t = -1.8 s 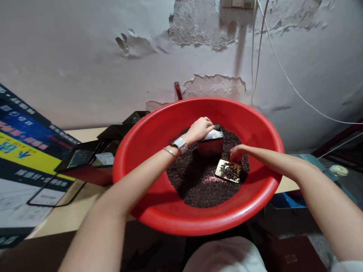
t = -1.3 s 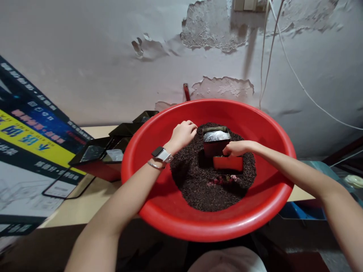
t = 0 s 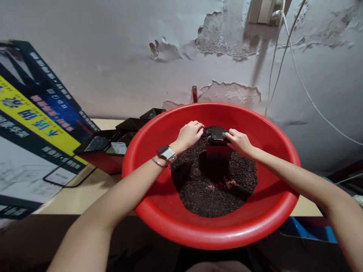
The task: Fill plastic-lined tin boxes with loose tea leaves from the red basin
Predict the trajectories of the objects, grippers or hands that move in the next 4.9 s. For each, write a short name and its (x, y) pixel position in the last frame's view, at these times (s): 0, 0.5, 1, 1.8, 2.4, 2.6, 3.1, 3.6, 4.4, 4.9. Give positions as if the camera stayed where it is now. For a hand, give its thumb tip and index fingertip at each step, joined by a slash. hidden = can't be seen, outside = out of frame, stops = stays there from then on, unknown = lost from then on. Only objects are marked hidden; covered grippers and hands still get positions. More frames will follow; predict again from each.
red tea tin: (218, 151) (218, 151) (218, 151) (218, 151) (218, 151) (218, 151) (219, 151) (215, 149) hidden outside
black tin lid with gold inside: (217, 135) (218, 135) (218, 135) (216, 134) (213, 136) (215, 136) (218, 137) (213, 136) (310, 31) outside
left hand: (202, 129)/(204, 129) (212, 145)/(213, 133) (205, 152)/(211, 131) (204, 153)/(213, 132) (201, 154)/(212, 134) (201, 154)/(211, 135) (212, 153)/(211, 132) (213, 156)/(211, 150) (255, 120)/(236, 88) outside
right hand: (226, 140)/(224, 138) (219, 145)/(217, 135) (220, 144)/(219, 132) (213, 139)/(219, 137) (213, 130)/(220, 129) (216, 133)/(216, 128) (223, 132)/(226, 127) (221, 145)/(221, 130) unknown

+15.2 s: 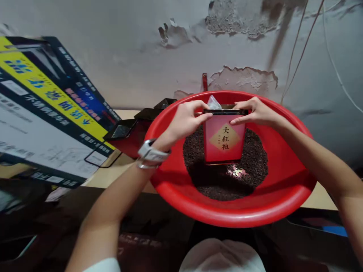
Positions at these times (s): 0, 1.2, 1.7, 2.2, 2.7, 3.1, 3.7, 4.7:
red tea tin: (225, 138) (223, 145) (224, 146) (223, 146) (224, 145) (225, 146) (225, 146) (228, 148)
clear plastic liner bag: (214, 104) (223, 128) (224, 128) (224, 128) (226, 130) stops
left hand: (212, 115)/(210, 114) (217, 138)/(215, 138) (218, 138)/(215, 138) (219, 141)/(219, 139) (219, 141)/(219, 142) (220, 142)/(220, 144) (220, 142)/(220, 143) (223, 143)/(222, 144)

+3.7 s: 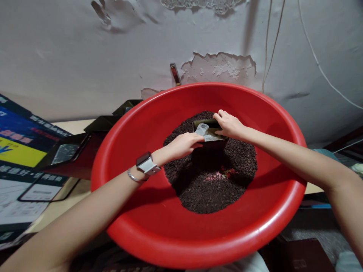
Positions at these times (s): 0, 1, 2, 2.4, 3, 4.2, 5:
black tin lid with gold inside: (213, 128) (215, 131) (214, 131) (211, 120) (234, 114) (251, 140) (238, 146)
left hand: (201, 145)/(202, 145) (204, 146)/(205, 146) (203, 145)/(204, 146) (201, 142)/(204, 143) (200, 142)/(202, 144) (203, 143)/(203, 142) (197, 124)/(203, 119)
right hand: (218, 131)/(215, 120) (220, 120)/(219, 120) (219, 120)/(219, 120) (221, 107)/(221, 108) (246, 106)/(246, 110) (248, 126)/(248, 122) (210, 130)/(204, 127)

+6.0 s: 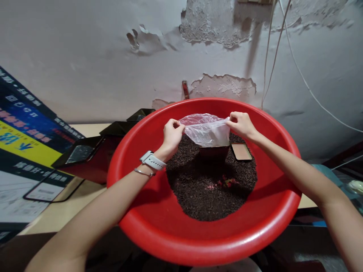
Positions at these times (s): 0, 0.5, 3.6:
clear plastic liner bag: (206, 130) (206, 133) (213, 140)
left hand: (183, 128)/(180, 126) (197, 127)/(198, 133) (201, 153)/(199, 155)
right hand: (228, 122)/(230, 124) (218, 132)/(214, 131) (230, 150)/(230, 152)

